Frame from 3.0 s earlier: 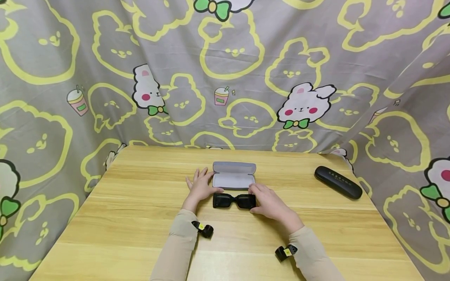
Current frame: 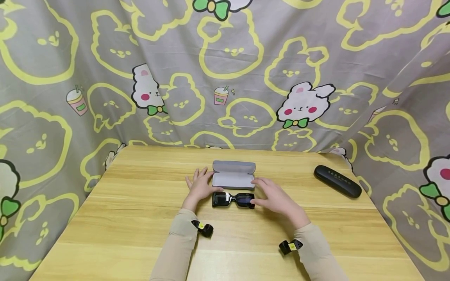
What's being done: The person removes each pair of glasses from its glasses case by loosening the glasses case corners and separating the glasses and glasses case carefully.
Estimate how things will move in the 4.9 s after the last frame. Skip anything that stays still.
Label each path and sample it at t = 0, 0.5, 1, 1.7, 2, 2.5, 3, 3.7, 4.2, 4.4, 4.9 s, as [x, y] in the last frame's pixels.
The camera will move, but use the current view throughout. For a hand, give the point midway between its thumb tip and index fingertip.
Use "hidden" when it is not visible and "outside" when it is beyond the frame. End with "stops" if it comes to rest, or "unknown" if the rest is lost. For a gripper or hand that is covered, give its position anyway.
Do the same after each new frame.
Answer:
right hand: [251, 192] [255, 186] [257, 181] [258, 174] [256, 170] [254, 165] [251, 164] [253, 162] [251, 162] stops

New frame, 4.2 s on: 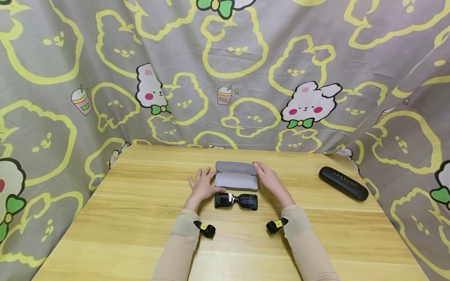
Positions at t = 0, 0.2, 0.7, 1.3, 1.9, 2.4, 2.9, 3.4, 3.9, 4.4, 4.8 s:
right hand: [255, 163] [255, 163] [253, 166] [254, 170] [252, 173] [252, 174] [253, 175] [252, 175] [252, 178] stops

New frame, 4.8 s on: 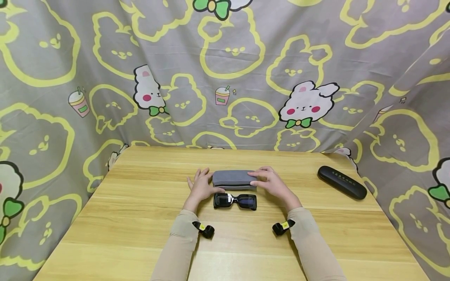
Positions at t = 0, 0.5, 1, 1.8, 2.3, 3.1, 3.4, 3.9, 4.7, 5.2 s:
right hand: [250, 179] [250, 181] [249, 182] [249, 182] [249, 182] [254, 177] [258, 174] [269, 168] [299, 162] [327, 160]

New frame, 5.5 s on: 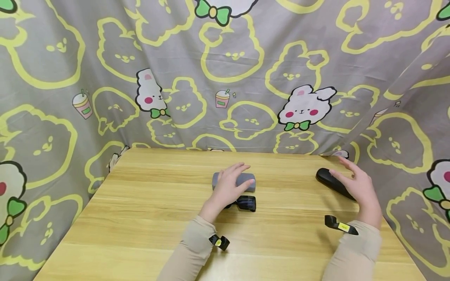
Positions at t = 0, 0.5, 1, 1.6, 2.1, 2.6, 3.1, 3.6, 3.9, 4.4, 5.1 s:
black glasses case with gold lettering: [336, 183] [336, 183] [336, 183] [339, 183] [338, 182] [335, 183] [331, 184] [323, 184] [321, 184] [317, 185] [310, 186]
left hand: [252, 175] [268, 179] unknown
right hand: [338, 163] [351, 169] [353, 177] [349, 183] [343, 184] [339, 185] [336, 187] [328, 188] [324, 188] [321, 189] unknown

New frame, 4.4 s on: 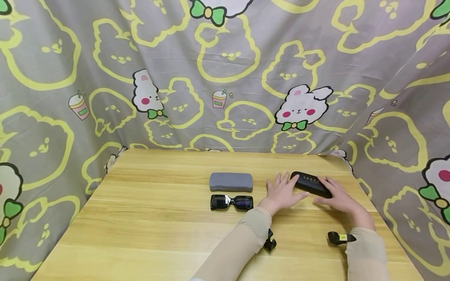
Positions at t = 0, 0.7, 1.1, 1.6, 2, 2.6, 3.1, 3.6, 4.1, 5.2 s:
black glasses case with gold lettering: [311, 185] [305, 186] [301, 186] [297, 187] stops

